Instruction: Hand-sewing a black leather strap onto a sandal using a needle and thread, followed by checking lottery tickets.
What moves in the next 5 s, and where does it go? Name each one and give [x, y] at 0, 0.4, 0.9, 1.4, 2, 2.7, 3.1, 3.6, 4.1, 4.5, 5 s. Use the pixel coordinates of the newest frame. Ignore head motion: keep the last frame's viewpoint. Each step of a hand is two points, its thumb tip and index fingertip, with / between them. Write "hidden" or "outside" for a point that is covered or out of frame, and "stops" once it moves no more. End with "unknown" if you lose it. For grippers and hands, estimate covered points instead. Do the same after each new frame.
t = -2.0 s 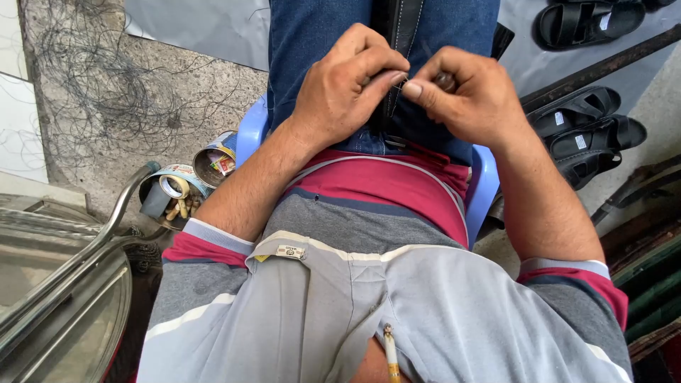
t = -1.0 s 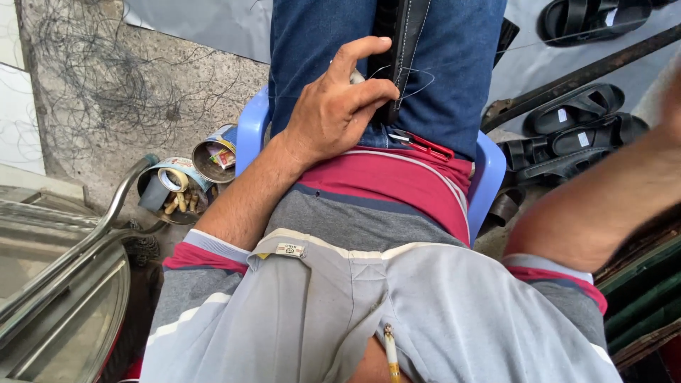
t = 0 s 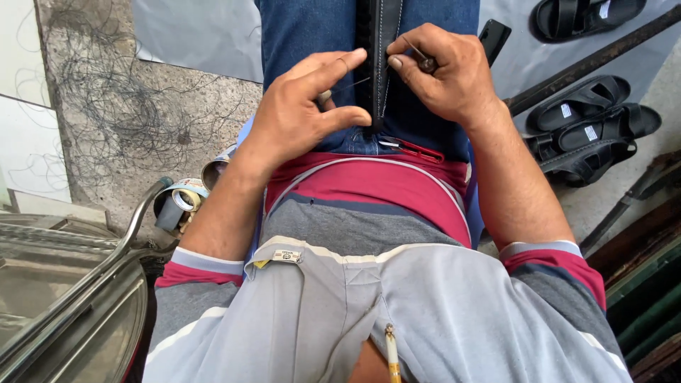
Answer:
black leather sandal with white stitching: [379, 51] [378, 54] [376, 58] [382, 55] [380, 57] [381, 65] [377, 63] [369, 61] [378, 48] [380, 55] [383, 56]
sewing awl with hooked needle: [424, 61] [424, 67] [398, 68] [394, 72] [394, 71] [392, 73] [386, 71] [369, 71] [369, 70] [378, 73] [439, 59]
thin white sewing thread: [364, 81] [364, 82] [397, 83] [397, 83] [397, 83] hidden hidden [352, 86] [354, 75] [365, 79] [413, 77]
left hand: [369, 117]/[363, 53] [352, 95]/[367, 56] [308, 59]/[307, 28] [372, 97]/[369, 28] [373, 96]/[369, 28] [384, 97]/[375, 35] [386, 95]/[375, 31] [335, 96]/[336, 91] [349, 80]/[348, 55] [351, 88]/[378, 21] [378, 95]/[382, 46]
right hand: [395, 57]/[395, 53] [394, 61]/[391, 58] [425, 80]/[399, 62] [423, 72]/[391, 66] [423, 73]/[391, 65] [412, 73]/[389, 65] [403, 66]/[384, 66] [394, 71]/[377, 63] [398, 82]/[376, 59] [417, 82]/[383, 63] [488, 72]/[444, 53]

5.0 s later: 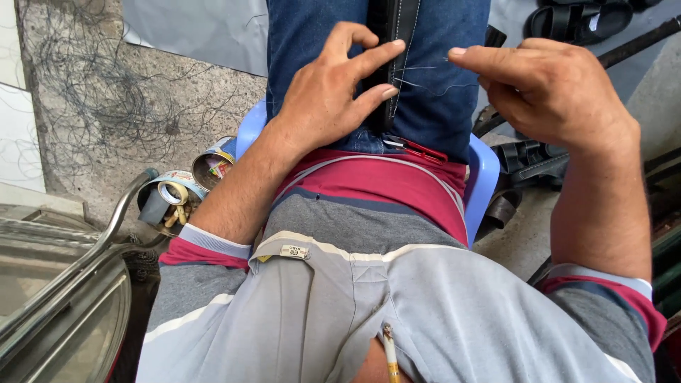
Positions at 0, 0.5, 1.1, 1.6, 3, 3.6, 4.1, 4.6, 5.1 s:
black leather sandal with white stitching: [396, 53] [399, 40] [399, 36] [400, 37] [390, 49] [390, 57] stops
sewing awl with hooked needle: [451, 60] [440, 63] [475, 61] [456, 73] [432, 60] [425, 69] [416, 65] [407, 61] [406, 62]
thin white sewing thread: [424, 77] [424, 81] [425, 73] [416, 81] [397, 71] [393, 71] [400, 76] stops
left hand: [389, 92]/[397, 43] [422, 96]/[407, 46] [408, 75]/[407, 68] [409, 76]/[414, 66] [348, 139]/[367, 152] [362, 87]/[384, 49] [261, 42]/[244, 18] [390, 95]/[389, 20] [387, 94]/[387, 22]
right hand: [498, 75]/[457, 54] [471, 80]/[443, 54] [449, 74]/[440, 31] [426, 81]/[426, 78] [411, 56]/[411, 51] [401, 61]/[406, 55] [499, 60]/[513, 11] [436, 63]/[408, 53] [435, 60]/[405, 53]

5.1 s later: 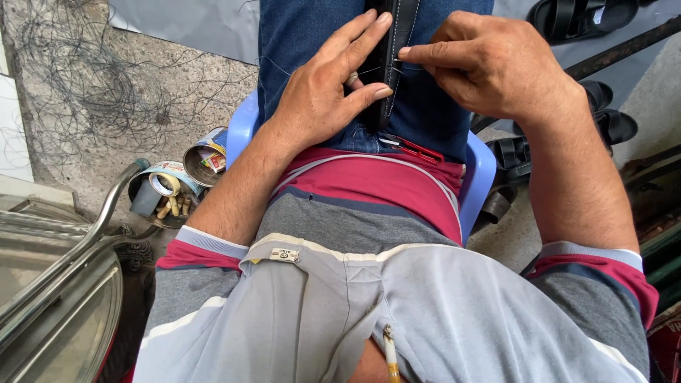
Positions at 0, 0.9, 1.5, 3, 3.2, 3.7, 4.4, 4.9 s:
sewing awl with hooked needle: [404, 61] [402, 63] [399, 62] [402, 64] [397, 59] [382, 56] [382, 60] [453, 38]
thin white sewing thread: [404, 70] [404, 70] [404, 70] [404, 70] [404, 70] [363, 85] [374, 69] [429, 66]
left hand: [384, 94]/[385, 19] [387, 94]/[388, 21] [391, 90]/[392, 17] [390, 107]/[381, 9] [402, 105]/[383, 9] [319, 99]/[321, 101] [363, 82]/[378, 32] [386, 82]/[396, 22]
right hand: [435, 60]/[404, 51] [415, 55]/[400, 55] [401, 53]/[396, 55] [417, 57]/[397, 56] [413, 55]/[406, 55] [411, 56]/[388, 42] [412, 62]/[393, 38] [494, 50]/[462, 15]

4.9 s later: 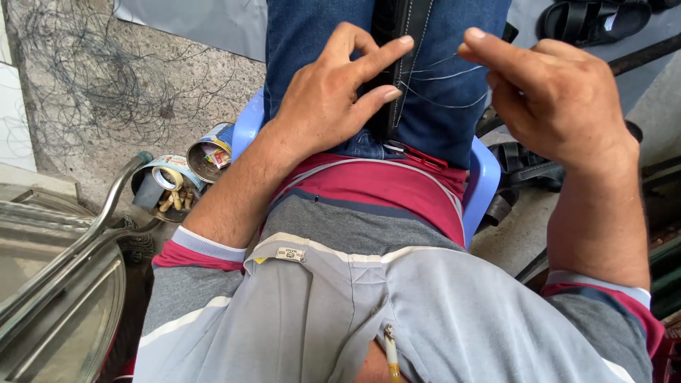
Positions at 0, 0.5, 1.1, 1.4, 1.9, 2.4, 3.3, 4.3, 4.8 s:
black leather sandal with white stitching: [401, 59] [408, 41] [402, 57] [401, 55] [401, 55] [402, 64] [400, 65] [398, 66] [394, 59]
sewing awl with hooked needle: [462, 54] [459, 87] [449, 76] [444, 70] [436, 61] [435, 64] [413, 68] [412, 68] [407, 65]
thin white sewing thread: [436, 78] [414, 79] [415, 93] [416, 76] [407, 85] [400, 69] [415, 81] stops
left hand: [392, 94]/[405, 37] [409, 80]/[410, 74] [392, 111]/[395, 108] [370, 97]/[382, 63] [349, 178]/[368, 191] [377, 91]/[393, 48] [385, 89]/[393, 19] [393, 99]/[396, 26] [393, 96]/[393, 23]
right hand: [502, 67]/[472, 33] [431, 85]/[423, 78] [633, 29]/[609, 57] [536, 52]/[529, 8] [421, 55]/[421, 48] [418, 56]/[419, 52] [441, 69]/[415, 61] [437, 69]/[416, 55] [424, 62]/[407, 60]

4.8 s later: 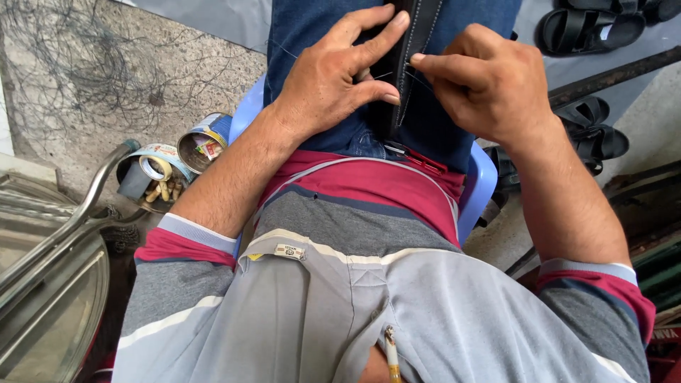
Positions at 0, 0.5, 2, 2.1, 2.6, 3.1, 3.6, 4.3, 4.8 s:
black leather sandal with white stitching: [402, 59] [408, 39] [423, 51] [425, 38] [423, 41] [419, 46] [419, 46] [418, 52] [415, 51]
sewing awl with hooked needle: [415, 66] [407, 63] [471, 58] [469, 61] [445, 69] [449, 63] [452, 58] [459, 72] [429, 68]
thin white sewing thread: [415, 79] hidden [450, 79] [452, 80] [425, 87] [431, 79] [441, 70] [405, 74] [430, 66]
left hand: [399, 96]/[404, 22] [402, 104]/[401, 10] [422, 99]/[438, 26] [430, 100]/[442, 44] [407, 104]/[413, 97] [387, 106]/[392, 38] [359, 157]/[378, 166] [373, 97]/[402, 50] [366, 63]/[377, 8]
right hand: [432, 63]/[416, 60] [424, 61]/[420, 58] [518, 75]/[492, 35] [512, 80]/[489, 37] [436, 70]/[451, 76] [649, 43]/[640, 58] [433, 57]/[440, 49] [434, 69]/[439, 66] [462, 78]/[433, 60]

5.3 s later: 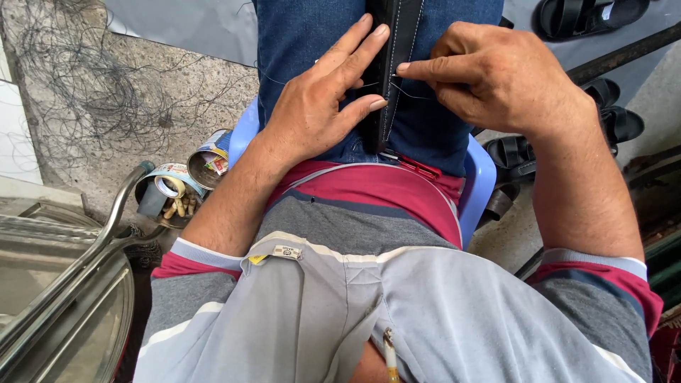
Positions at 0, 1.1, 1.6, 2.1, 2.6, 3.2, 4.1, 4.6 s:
sewing awl with hooked needle: [402, 74] [399, 78] [395, 75] [383, 81] [384, 78] [463, 51] [419, 103] [481, 90]
thin white sewing thread: [409, 94] [409, 94] [375, 99] [345, 105] [372, 87] [431, 91] [402, 98] [411, 99]
left hand: [379, 103]/[382, 32] [387, 107]/[380, 22] [396, 109]/[384, 18] [339, 118]/[340, 114] [368, 89]/[363, 57] [362, 89]/[403, 45] [391, 118]/[395, 112] [354, 108]/[359, 72]
right hand: [438, 77]/[401, 67] [428, 80]/[399, 68] [410, 69]/[403, 67] [408, 84]/[392, 72] [417, 83]/[396, 71] [510, 73]/[471, 40] [408, 113]/[414, 111] [451, 80]/[448, 49]

